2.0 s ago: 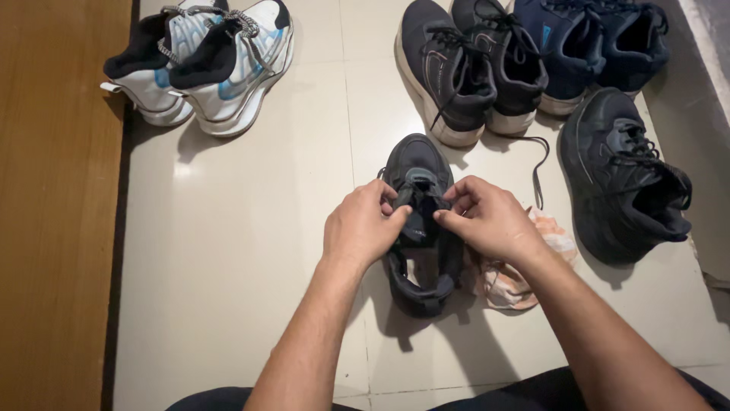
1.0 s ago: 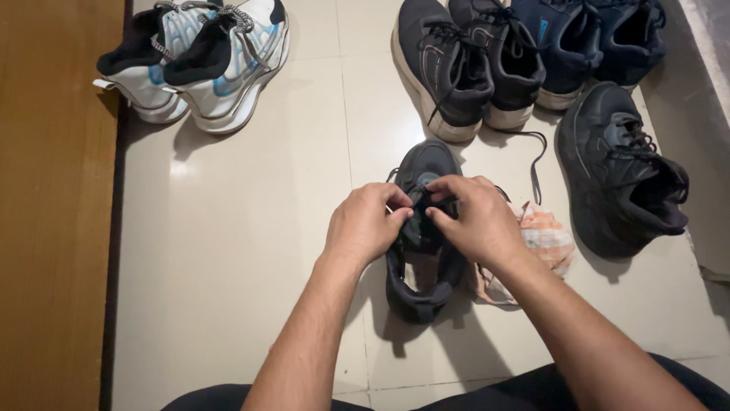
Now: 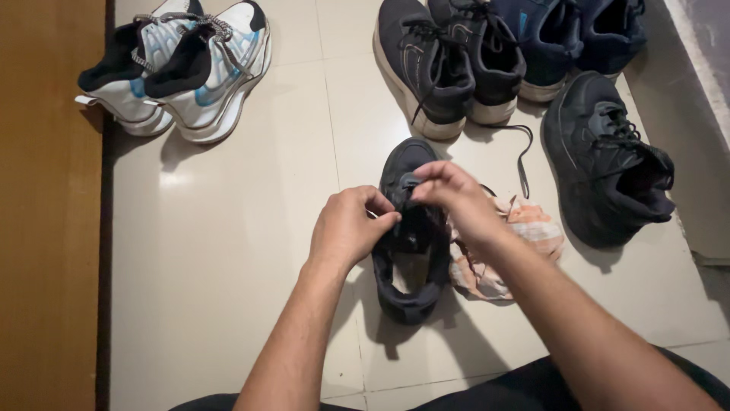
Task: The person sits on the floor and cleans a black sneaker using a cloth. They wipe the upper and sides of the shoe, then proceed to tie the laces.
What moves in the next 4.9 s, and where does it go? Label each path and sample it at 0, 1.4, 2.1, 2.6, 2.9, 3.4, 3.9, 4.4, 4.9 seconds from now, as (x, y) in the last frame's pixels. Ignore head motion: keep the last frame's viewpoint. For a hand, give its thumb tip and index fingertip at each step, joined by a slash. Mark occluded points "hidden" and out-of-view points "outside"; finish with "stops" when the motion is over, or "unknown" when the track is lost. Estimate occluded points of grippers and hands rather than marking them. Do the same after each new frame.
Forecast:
black sneaker: (412, 232) (415, 240) (413, 248) (414, 248) (414, 248) (417, 248) (423, 248) (408, 256) (408, 251)
black shoelace: (408, 203) (454, 197) (422, 204) (427, 200) (427, 206) (427, 205) (449, 170) (424, 215) (377, 198)
left hand: (394, 219)/(386, 215) (410, 221)/(392, 216) (406, 219)/(398, 212) (392, 209)/(385, 207) (404, 214)/(398, 212) (410, 224)/(407, 219) (406, 224)/(403, 221) (395, 208)/(382, 206) (356, 185)/(353, 186)
right hand: (424, 188)/(416, 175) (451, 176)/(451, 168) (427, 197)/(431, 207) (434, 188)/(445, 205) (435, 202)/(451, 220) (433, 194)/(433, 206) (473, 151)/(469, 163) (426, 201)/(443, 207) (432, 239)/(447, 228)

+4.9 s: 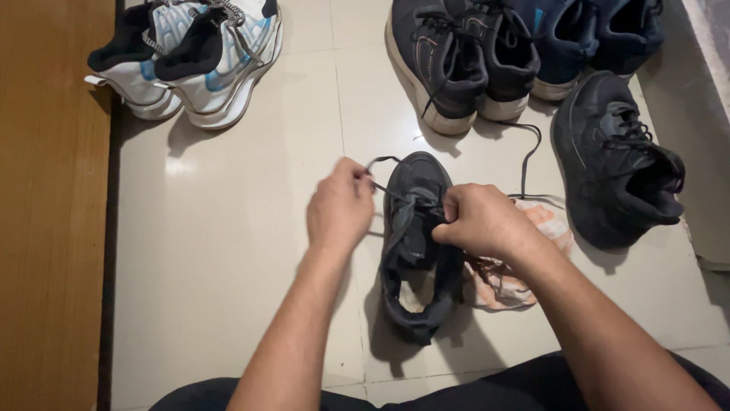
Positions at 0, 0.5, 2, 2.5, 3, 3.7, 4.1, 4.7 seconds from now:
black sneaker: (416, 245) (418, 244) (414, 241) (411, 239) (411, 232) stops
black shoelace: (388, 191) (371, 193) (343, 163) (310, 159) (379, 180) (349, 152) (411, 192) (426, 188)
left hand: (367, 176)/(364, 178) (354, 177)/(319, 184) (282, 133)/(277, 145) (212, 124)/(215, 138) (374, 175)/(366, 203) (300, 154)/(298, 154) (363, 166)/(343, 157) (405, 204)/(390, 186)
right hand: (442, 234)/(457, 224) (442, 234)/(457, 226) (439, 223)/(449, 212) (441, 222)/(452, 210) (437, 220)/(446, 210) (439, 221)/(447, 210) (448, 198)/(451, 192) (457, 173)/(447, 198)

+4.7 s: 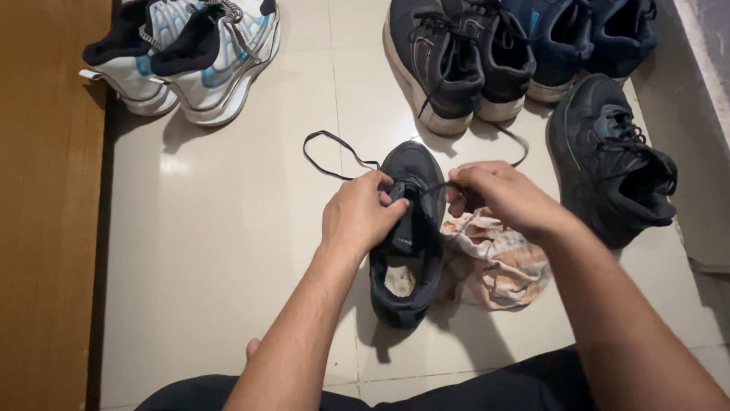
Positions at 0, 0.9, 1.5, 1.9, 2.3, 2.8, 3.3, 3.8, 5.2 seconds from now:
black sneaker: (407, 234) (409, 236) (412, 232) (419, 232) (422, 234) (425, 234) stops
black shoelace: (424, 190) (422, 194) (420, 187) (454, 173) (446, 170) (449, 168) (472, 170) (447, 160) (455, 153)
left hand: (403, 206)/(388, 187) (415, 195)/(413, 187) (398, 207)/(401, 178) (390, 207)/(397, 179) (400, 206)/(403, 182) (404, 209)/(408, 184) stops
right hand: (455, 175)/(445, 200) (448, 186)/(441, 182) (436, 184)/(438, 179) (507, 136)/(511, 136) (454, 169)/(469, 180) (460, 166)/(467, 175) (528, 124)/(522, 135) (440, 185)/(453, 194) (462, 169)/(482, 200)

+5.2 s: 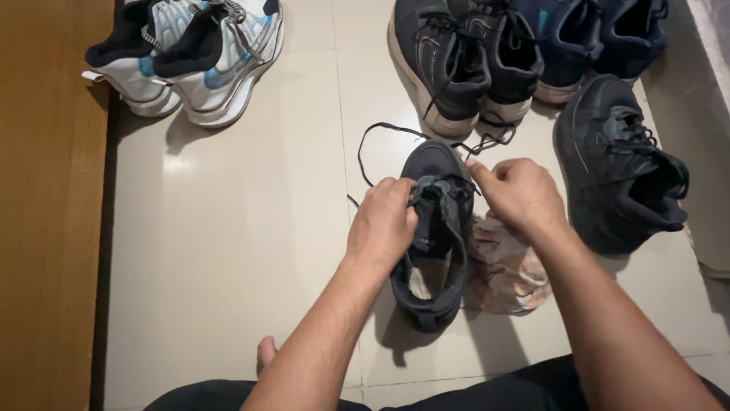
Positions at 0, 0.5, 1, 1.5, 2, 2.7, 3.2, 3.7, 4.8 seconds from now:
black sneaker: (433, 235) (433, 233) (432, 234) (422, 232) (432, 254) (446, 296) (441, 255) (421, 243) (413, 234)
black shoelace: (459, 151) (459, 147) (459, 146) (459, 139) (430, 176) (447, 184) (470, 181) (473, 170) (457, 166)
left hand: (409, 209)/(413, 186) (404, 211)/(408, 197) (401, 211)/(405, 197) (391, 201)/(395, 195) (433, 206)/(429, 192) (470, 217)/(462, 223) (445, 214)/(433, 190) (452, 219)/(425, 194) (434, 215)/(429, 198)
right hand: (466, 166)/(486, 198) (472, 161)/(475, 171) (589, 99)/(580, 111) (507, 122)/(503, 124) (468, 161)/(458, 164) (486, 203)/(454, 184) (506, 198)/(503, 183) (611, 131)/(619, 116) (451, 197)/(448, 191)

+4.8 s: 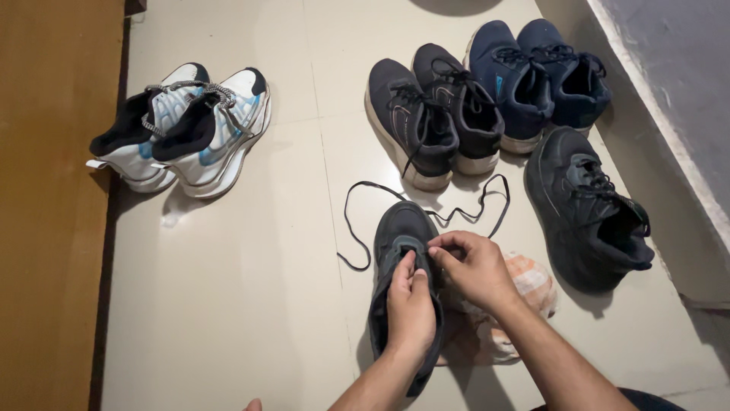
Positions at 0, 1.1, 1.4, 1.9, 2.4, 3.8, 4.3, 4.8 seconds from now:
black sneaker: (401, 291) (400, 280) (406, 275) (393, 272) (388, 270) (375, 250) (368, 238) (370, 248)
orange and white checked cloth: (508, 306) (476, 308) (506, 288) (423, 268) (423, 276) (457, 197) (401, 242) (432, 214)
left hand: (419, 271)/(414, 253) (415, 249)/(402, 240) (405, 266)/(410, 277) (390, 265)/(406, 252) (356, 259)/(382, 243) (382, 239)/(408, 234) (360, 228)/(392, 213) (414, 247)/(423, 239)
right hand: (434, 253)/(431, 247) (476, 309)/(499, 252) (507, 272)/(522, 261) (427, 273)/(423, 245) (413, 275)/(416, 259) (454, 237)/(451, 206) (417, 284)/(406, 263) (447, 247)/(441, 228)

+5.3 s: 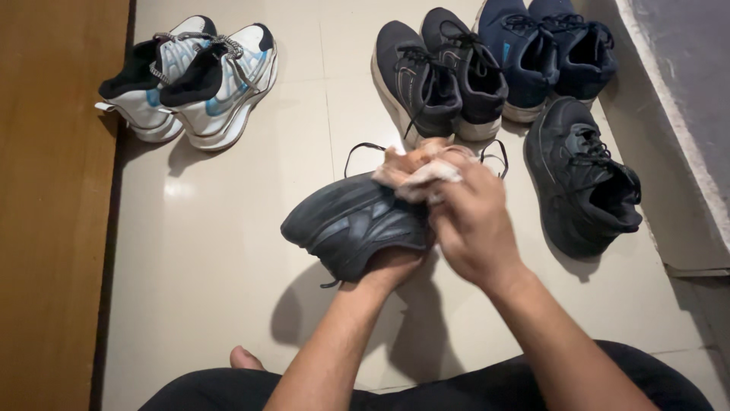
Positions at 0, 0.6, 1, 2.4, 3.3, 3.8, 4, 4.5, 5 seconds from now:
black sneaker: (365, 219) (369, 226) (373, 188) (363, 123) (371, 187) (377, 180) (357, 168) (351, 169) (346, 175)
black shoelace: (495, 151) (495, 151) (495, 151) (495, 151) (495, 151) (495, 151) (495, 151) (495, 151) (453, 174)
orange and white checked cloth: (420, 169) (421, 168) (477, 122) (445, 206) (447, 134) (447, 130) (439, 173) (412, 227) (412, 227)
left hand: (433, 220)/(424, 192) (431, 221)/(432, 202) (414, 190)/(415, 171) (329, 171)/(356, 138) (410, 180)/(420, 186) (388, 169)/(408, 188) (336, 164)/(359, 162) (330, 166)/(343, 161) (338, 167)/(353, 163)
right hand: (436, 200)/(424, 186) (448, 197)/(426, 179) (465, 167)/(470, 138) (441, 198)/(430, 188) (451, 187)/(443, 164) (473, 176)/(464, 155) (455, 190)/(449, 176) (439, 207)/(448, 178) (466, 217)/(466, 210)

